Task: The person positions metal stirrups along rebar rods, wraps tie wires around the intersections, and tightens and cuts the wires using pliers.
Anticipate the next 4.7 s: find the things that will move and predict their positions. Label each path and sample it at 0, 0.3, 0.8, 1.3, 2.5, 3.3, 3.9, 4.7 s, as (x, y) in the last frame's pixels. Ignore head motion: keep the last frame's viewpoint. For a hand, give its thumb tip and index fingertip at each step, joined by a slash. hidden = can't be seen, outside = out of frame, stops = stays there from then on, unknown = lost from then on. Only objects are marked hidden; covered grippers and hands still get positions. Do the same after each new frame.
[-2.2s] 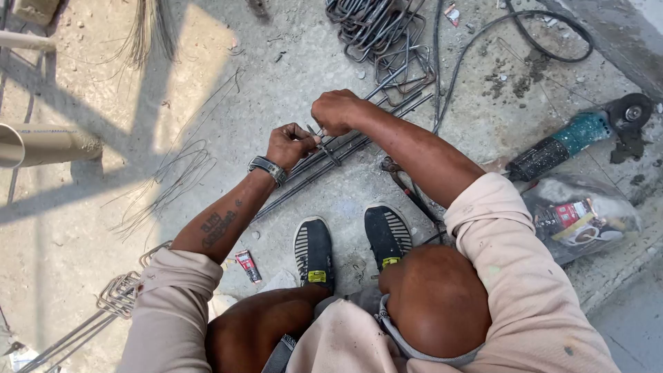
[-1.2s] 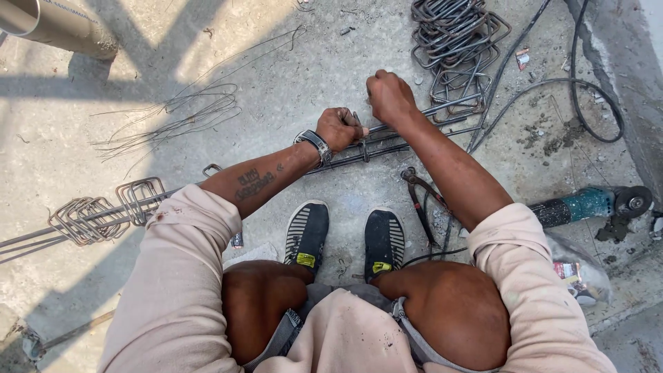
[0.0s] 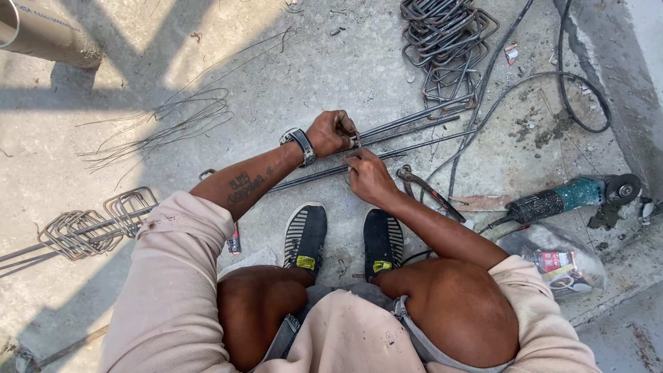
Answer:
long steel rebar rods: (300, 176) (306, 172) (268, 168) (269, 179) (279, 171) (277, 183) (284, 178) (282, 179)
red and black pliers: (427, 192) (427, 192) (427, 192) (427, 192) (427, 192) (455, 172) (386, 79) (387, 82)
square metal stirrup: (355, 140) (358, 146) (359, 147) (368, 141) (375, 134) (382, 125) (401, 113) (397, 110)
thin tie wire: (351, 151) (361, 155) (363, 134) (372, 120) (379, 106) hidden hidden hidden
left hand: (350, 142)/(350, 132) (353, 142)/(349, 130) (360, 139)/(348, 129) (366, 126)/(357, 120) (373, 113)/(371, 107) (389, 124)/(382, 107) (399, 119)/(396, 109) (397, 116)/(395, 112)
right hand: (353, 169)/(347, 160) (359, 148)/(356, 154) (365, 132)/(365, 131) (377, 121)/(377, 118) (398, 100)/(387, 86) (493, 199)/(470, 178) (422, 72)/(401, 60) (419, 68)/(407, 62)

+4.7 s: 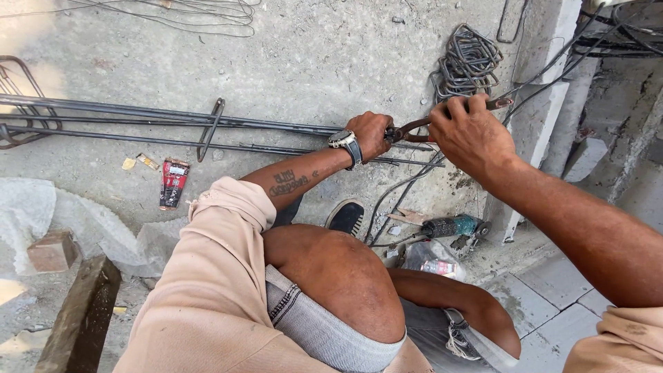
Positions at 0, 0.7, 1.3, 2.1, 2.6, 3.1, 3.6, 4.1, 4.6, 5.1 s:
long steel rebar rods: (238, 132) (251, 137) (254, 135) (249, 137) (252, 137) (247, 134) (156, 119) (156, 119) (153, 128) (158, 122)
red and black pliers: (427, 127) (430, 141) (437, 165) (434, 149) (428, 158) (455, 188) (355, 185) (316, 191) stops
square metal stirrup: (388, 137) (386, 139) (389, 138) (386, 138) (386, 137) (375, 147) (338, 135) stops
left hand: (388, 143)/(386, 136) (387, 147)/(386, 138) (390, 147)/(391, 136) (390, 150)/(389, 134) (389, 144)/(390, 134) (386, 130)/(385, 112) (319, 126)/(316, 140) outside outside outside
right hand: (457, 139)/(446, 122) (464, 150)/(462, 134) (450, 191)/(455, 188) (457, 157)/(465, 158) (440, 184)/(450, 172) (459, 223)/(453, 204) (396, 210)/(377, 179) (301, 203)/(294, 187) (260, 132)/(269, 132) (275, 113)/(284, 116)

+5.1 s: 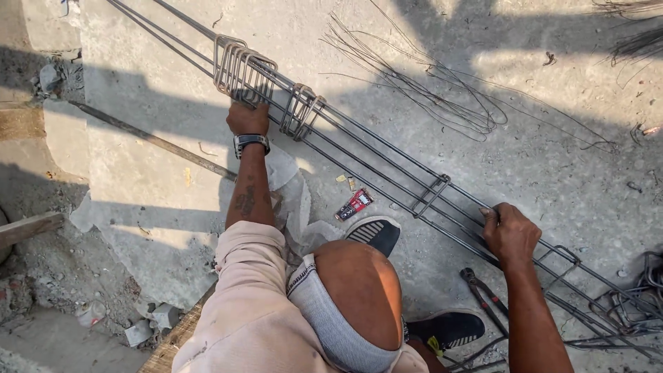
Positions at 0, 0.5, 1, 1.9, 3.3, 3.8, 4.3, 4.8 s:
long steel rebar rods: (388, 166) (390, 164) (404, 160) (390, 149) (395, 151) (400, 155) (399, 152) (393, 149)
square metal stirrup: (431, 196) (431, 196) (474, 199) (462, 185) (468, 193) (474, 198) (477, 196) (468, 193)
bunch of rusty stirrups: (245, 73) (259, 62) (330, 73) stops
thin tie wire: hidden hidden hidden (425, 217) (418, 208) (428, 207) stops
left hand: (264, 105)/(254, 108) (252, 80)/(249, 90) (443, 188)/(448, 191) (434, 196)/(435, 191) (437, 201)/(429, 192) (439, 206)/(434, 200) (439, 203)/(440, 197) (440, 202)/(439, 193)
right hand: (488, 208)/(496, 214) (487, 210)/(500, 210) (455, 202)/(455, 203) (415, 225)/(408, 225) (415, 209)/(404, 210) (431, 208)/(417, 206) (427, 204)/(414, 202) (427, 206)/(413, 209)

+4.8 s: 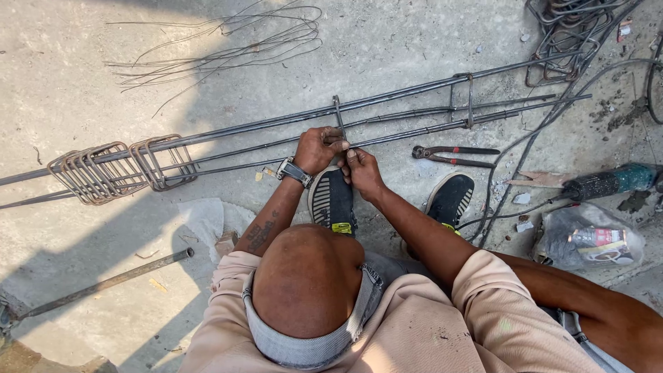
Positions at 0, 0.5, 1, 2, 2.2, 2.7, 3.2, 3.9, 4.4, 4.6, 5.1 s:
square metal stirrup: (341, 123) (351, 122) (347, 123) (351, 121) (349, 120) (354, 120) (346, 119) (344, 120) (342, 121) stops
left hand: (346, 142)/(342, 134) (348, 140)/(344, 138) (346, 148)/(344, 142) (354, 150)/(347, 146) (355, 147)/(349, 142) (354, 149)/(354, 141) (350, 151)/(345, 138) (352, 152)/(349, 140) (352, 153)/(343, 141) stops
right hand: (348, 151)/(341, 163) (347, 152)/(344, 150) (347, 154)/(349, 146) (349, 152)/(352, 146) (352, 158)/(351, 163) (360, 156)/(360, 156) (359, 153)/(361, 151) (358, 132)/(364, 126) (355, 134)/(356, 128) (369, 128)/(373, 125) (347, 156)/(346, 155)

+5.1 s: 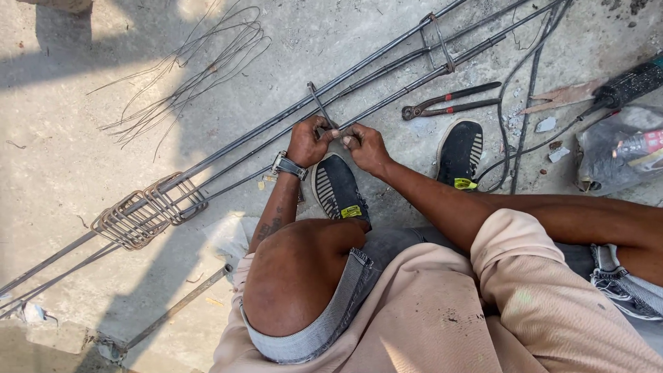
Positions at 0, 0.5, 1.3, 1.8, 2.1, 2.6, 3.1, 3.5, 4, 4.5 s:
right hand: (344, 139)/(344, 137) (330, 147)/(331, 146) (331, 139)/(334, 129) (340, 133)/(331, 135) (338, 132)/(328, 124) (330, 132)/(334, 133) (336, 134)/(333, 133) stops

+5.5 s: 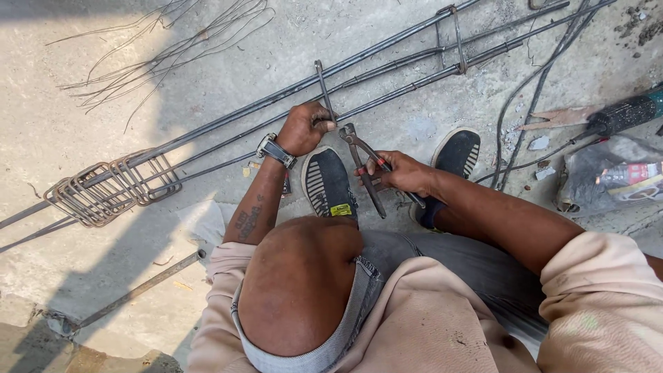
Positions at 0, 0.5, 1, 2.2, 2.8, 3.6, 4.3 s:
right hand: (380, 184)/(372, 173) (382, 177)/(373, 168) (384, 174)/(372, 165) (389, 167)/(370, 167) (383, 166)/(373, 162) (366, 181)/(377, 167) (381, 193)/(362, 179)

